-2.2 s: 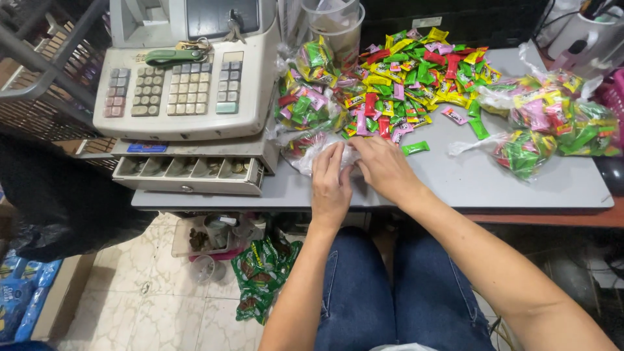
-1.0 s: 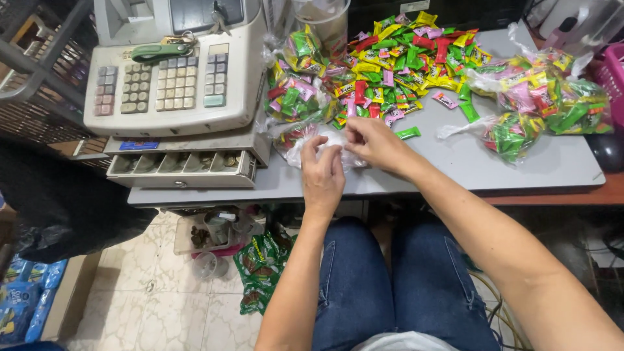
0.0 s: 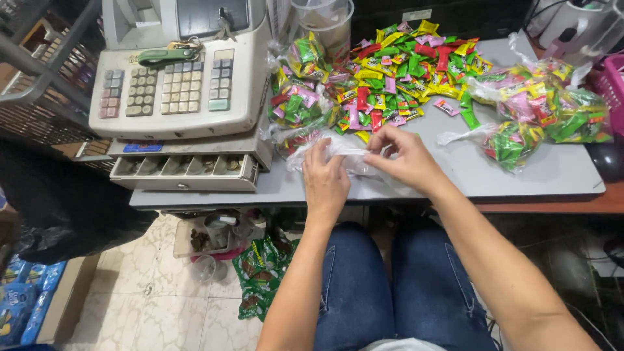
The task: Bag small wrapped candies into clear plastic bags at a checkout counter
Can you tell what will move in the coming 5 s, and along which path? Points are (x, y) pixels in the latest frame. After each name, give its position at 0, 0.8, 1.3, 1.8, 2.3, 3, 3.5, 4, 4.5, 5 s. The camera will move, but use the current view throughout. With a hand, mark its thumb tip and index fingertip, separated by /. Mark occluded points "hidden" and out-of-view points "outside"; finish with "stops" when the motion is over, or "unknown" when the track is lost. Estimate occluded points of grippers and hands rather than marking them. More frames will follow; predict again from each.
clear plastic bag: (353, 154) (358, 161) (354, 165) (387, 163) (436, 237) (428, 244) (420, 283) (411, 267) (408, 240) (440, 154)
left hand: (336, 167)/(344, 161) (343, 156)/(344, 154) (345, 166)/(361, 163) (345, 168)/(353, 164) (427, 247)/(394, 163) (418, 238)/(397, 207) (410, 241)/(399, 234) (389, 249)/(389, 241) (387, 251)/(409, 251) (415, 139)/(452, 136)
right hand: (365, 159)/(374, 150) (368, 161)/(373, 146) (357, 174)/(371, 146) (416, 172)/(444, 151) (452, 212)/(478, 194) (451, 239)/(483, 220) (446, 255)/(453, 251) (430, 271)/(442, 265) (426, 257)/(413, 241) (453, 79)/(468, 74)

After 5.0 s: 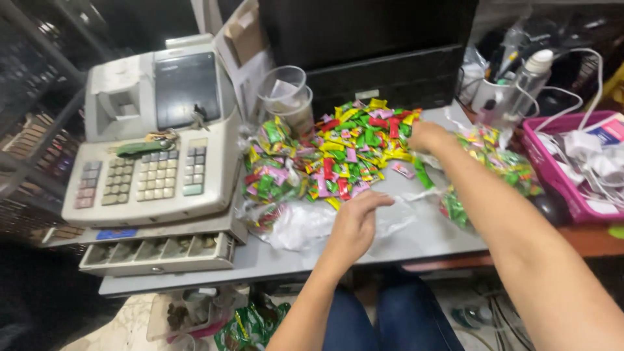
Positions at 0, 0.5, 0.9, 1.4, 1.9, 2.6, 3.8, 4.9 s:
clear plastic bag: (390, 219) (394, 169) (378, 168) (386, 161) (392, 193) (387, 188) (381, 184) (384, 177)
left hand: (367, 207)/(397, 203) (381, 163)/(392, 148) (381, 159)/(380, 143) (373, 159)/(382, 135) (384, 182)/(398, 163) (386, 170)/(397, 154) (383, 167)/(389, 148) (382, 167)/(387, 145)
right hand: (404, 142)/(416, 137) (407, 119)/(403, 111) (379, 153)/(368, 143) (393, 129)/(394, 127) (432, 151)/(422, 141) (397, 138)/(395, 130) (397, 134)/(399, 128) (429, 172)/(423, 164)

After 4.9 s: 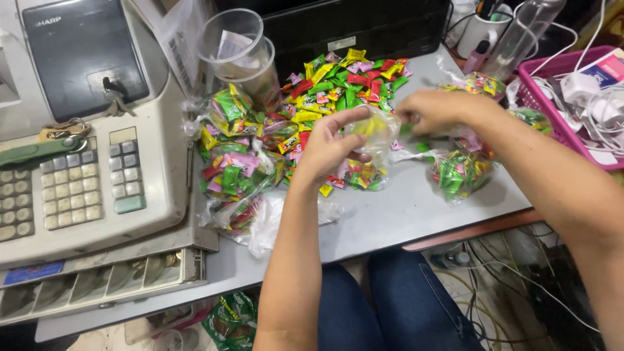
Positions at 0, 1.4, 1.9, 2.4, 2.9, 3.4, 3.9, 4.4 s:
clear plastic bag: (371, 151) (368, 143) (369, 143) (366, 150) (369, 144) (367, 143) (364, 142) (363, 140)
right hand: (415, 135)/(407, 125) (393, 157)/(389, 132) (396, 142)/(382, 118) (372, 118)/(364, 114) (368, 92)/(376, 68) (390, 69)/(378, 72) (373, 78)/(358, 56) (405, 103)/(402, 95)

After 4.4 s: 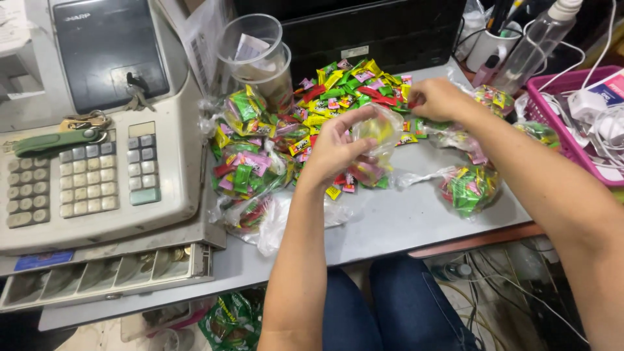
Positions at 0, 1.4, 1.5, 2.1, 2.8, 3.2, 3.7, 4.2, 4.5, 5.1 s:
red wrapped candy: hidden hidden hidden hidden (406, 128) (406, 128) (406, 128) (403, 124) (380, 91) hidden
left hand: (375, 145)/(376, 111) (378, 142)/(373, 108) (379, 142)/(376, 109) (372, 143)/(372, 109) (372, 134)/(364, 106) (372, 135)/(364, 102) (373, 132)/(364, 113) (363, 124)/(364, 109) (362, 127)/(361, 103) (359, 131)/(359, 101)
right hand: (413, 113)/(411, 105) (380, 114)/(380, 99) (374, 114)/(372, 99) (378, 126)/(378, 104) (380, 94)/(370, 93) (384, 104)/(356, 109) (358, 113)/(354, 114) (405, 131)/(401, 121) (375, 103)/(381, 76) (405, 129)/(415, 107)

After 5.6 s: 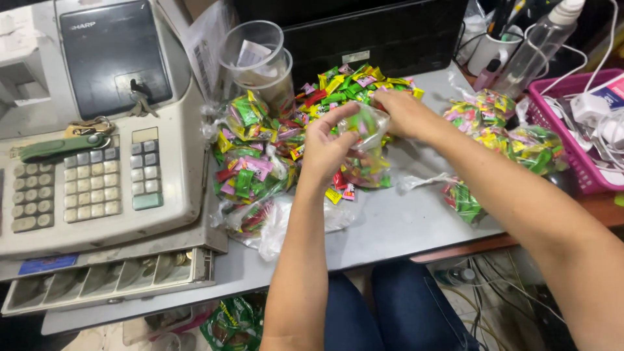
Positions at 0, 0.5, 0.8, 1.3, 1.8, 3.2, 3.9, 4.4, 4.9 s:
clear plastic bag: (368, 149) (368, 151) (370, 152) (368, 150) (368, 150) (453, 303) (341, 329) (376, 341) (358, 315)
red and yellow wrapped candies: hidden (388, 81) (371, 98) hidden hidden hidden hidden hidden hidden
left hand: (355, 135)/(360, 106) (356, 136)/(360, 109) (358, 135)/(359, 104) (358, 136)/(362, 107) (361, 138)/(361, 108) (425, 297)/(462, 299) (367, 334)/outside outside outside/(377, 349)
right hand: (378, 124)/(375, 111) (394, 87)/(397, 77) (376, 101)/(373, 98) (380, 104)/(380, 93) (412, 139)/(410, 130) (467, 282)/(452, 274) outside outside outside

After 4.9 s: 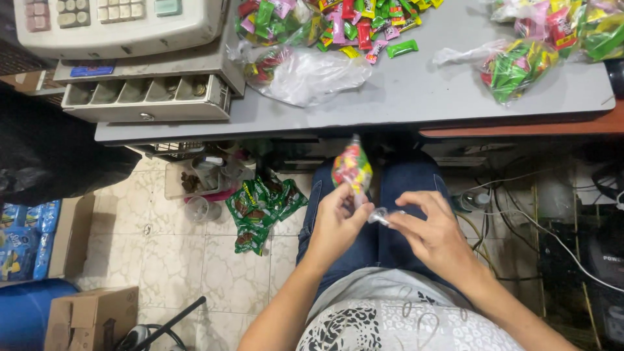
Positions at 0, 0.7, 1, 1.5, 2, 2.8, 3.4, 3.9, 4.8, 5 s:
clear plastic bag: (354, 174) (397, 225) (397, 213) (399, 199) (406, 208) (495, 22) stops
clear plastic bag: hidden hidden hidden hidden hidden hidden (325, 82) (337, 83) (348, 78) (364, 72)
left hand: (372, 206)/(365, 203) (386, 209)/(399, 195) (384, 205)/(382, 204) (390, 209)/(393, 205) (390, 198)/(399, 200) (352, 142)/(357, 139) (343, 104)/(343, 98) (349, 105)/(348, 80) (355, 102)/(330, 105) (355, 106)/(327, 108)
right hand: (394, 223)/(388, 219) (398, 206)/(414, 197) (390, 213)/(396, 202) (398, 205)/(394, 200) (389, 230)/(390, 177) (373, 65)/(367, 44) (350, 81)/(352, 57) (353, 79)/(355, 54) (370, 79)/(393, 73) (403, 65)/(436, 67)

